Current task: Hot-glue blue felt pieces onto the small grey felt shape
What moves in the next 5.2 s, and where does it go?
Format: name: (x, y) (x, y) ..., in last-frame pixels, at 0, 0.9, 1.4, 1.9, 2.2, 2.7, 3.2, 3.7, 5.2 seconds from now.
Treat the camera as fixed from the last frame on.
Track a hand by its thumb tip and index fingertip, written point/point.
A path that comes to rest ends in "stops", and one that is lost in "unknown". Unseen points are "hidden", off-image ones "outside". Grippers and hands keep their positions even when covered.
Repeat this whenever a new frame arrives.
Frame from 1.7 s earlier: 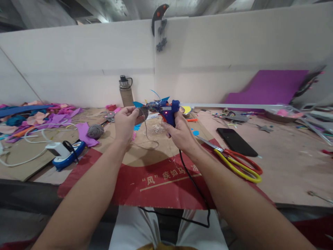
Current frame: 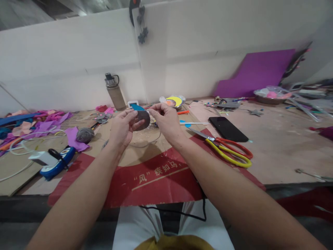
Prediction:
left hand: (138, 112)/(135, 112) (137, 112)/(136, 111) (136, 112)/(136, 110) (136, 111)/(136, 109) (140, 111)/(141, 112) (144, 113)/(143, 111) (140, 111)/(138, 112) (140, 110)/(139, 113) (144, 111)/(144, 112)
right hand: (149, 109)/(149, 112) (148, 110)/(147, 112) (147, 112)/(146, 113) (143, 119)/(141, 118) (145, 119)/(142, 118) (146, 117)/(143, 115) (142, 120)/(138, 115) (145, 120)/(138, 114) (148, 111)/(151, 112)

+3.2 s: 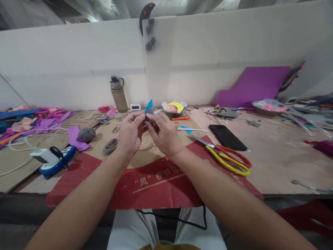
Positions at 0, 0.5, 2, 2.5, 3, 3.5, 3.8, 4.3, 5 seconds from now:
blue crescent wrapped in grey yarn: (148, 116) (150, 114) (153, 123) (152, 124) (151, 124) (149, 126) (150, 127) (151, 126) (152, 123)
right hand: (147, 123)/(144, 118) (150, 123)/(144, 117) (154, 114)/(156, 116) (152, 115)/(156, 118) (152, 115)/(156, 118) (153, 117)/(154, 117) (156, 114)/(158, 116) (156, 112)/(157, 118) (157, 109)/(161, 118)

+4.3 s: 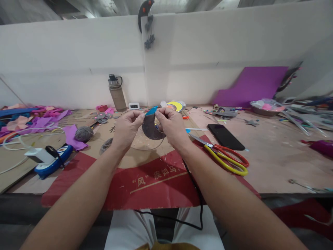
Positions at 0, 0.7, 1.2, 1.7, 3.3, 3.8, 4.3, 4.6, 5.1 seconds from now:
blue hot glue gun: hidden hidden hidden hidden hidden (167, 128) (163, 118) (158, 104) (155, 107)
blue crescent wrapped in grey yarn: (149, 126) (150, 123) (149, 123) (144, 123) (139, 117) (132, 113) (128, 112) (129, 115) (130, 114)
left hand: (145, 113)/(144, 118) (144, 113)/(145, 116) (149, 115)/(147, 116) (143, 113)/(144, 116) (136, 111)/(134, 112) (128, 107)/(127, 108) (123, 104)/(123, 106) (123, 106)/(123, 107) (125, 106)/(124, 108)
right hand: (154, 111)/(155, 117) (155, 108)/(159, 118) (154, 111)/(154, 118) (154, 113)/(152, 116) (148, 124)/(146, 123) (167, 127)/(171, 128) unknown

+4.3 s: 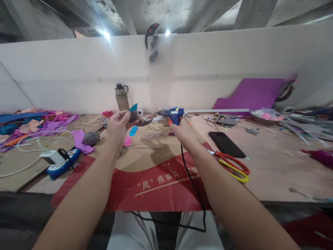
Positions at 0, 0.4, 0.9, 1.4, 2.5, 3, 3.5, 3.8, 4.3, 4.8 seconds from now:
blue hot glue gun: (168, 125) (164, 113) (161, 115) (162, 115) hidden (164, 114) (174, 116) (173, 132) (184, 135) (184, 135)
blue crescent wrapped in grey yarn: (135, 119) (136, 121) (137, 121) (137, 120) (137, 120) (137, 119) (138, 120) (141, 119) (146, 124) (151, 127)
left hand: (131, 112)/(131, 113) (131, 113)/(131, 114) (134, 113)/(132, 115) (133, 113)/(132, 115) (133, 112)/(132, 114) (131, 111)/(131, 114) (135, 113)/(133, 115) (140, 118)/(139, 117) (146, 118)/(144, 119) (150, 120)/(149, 122)

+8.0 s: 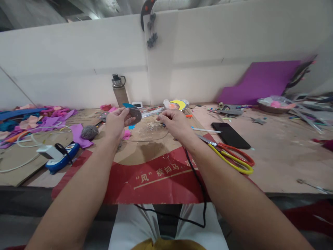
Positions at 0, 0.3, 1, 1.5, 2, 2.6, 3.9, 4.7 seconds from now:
blue hot glue gun: (183, 127) (183, 127) (183, 127) (183, 127) (172, 126) (174, 113) (153, 108) (153, 109)
blue crescent wrapped in grey yarn: (135, 115) (143, 117) (148, 117) (148, 119) (137, 116) (136, 115) (136, 112) (137, 112)
left hand: (129, 108)/(130, 110) (136, 110)/(137, 111) (142, 112)/(141, 113) (146, 113)/(145, 116) (129, 111)/(129, 111) (128, 109)/(128, 110) (133, 109)/(131, 110) (132, 109)/(131, 109)
right hand: (159, 117)/(158, 122) (153, 117)/(155, 115) (152, 121)/(155, 115) (155, 120)/(155, 121) (170, 126)/(173, 128) (173, 120)/(173, 120) (155, 120)/(152, 112) (155, 120)/(151, 107)

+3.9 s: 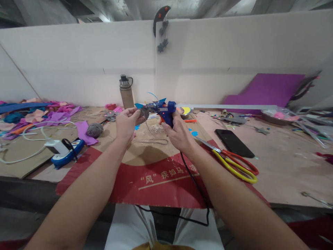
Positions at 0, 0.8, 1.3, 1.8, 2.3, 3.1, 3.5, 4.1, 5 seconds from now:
blue hot glue gun: (166, 110) (166, 111) (167, 110) (168, 110) (171, 107) (169, 109) (171, 109) stops
blue crescent wrapped in grey yarn: (144, 113) (145, 113) (144, 112) (144, 112) (142, 112) (143, 113) (144, 112) (141, 107) (124, 100)
right hand: (163, 122)/(161, 114) (163, 122)/(160, 109) (164, 122)/(161, 112) (165, 121)/(162, 111) (167, 119)/(167, 110) (165, 121)/(162, 111) (167, 120)/(165, 108) (167, 118)/(166, 107) (169, 119)/(167, 102)

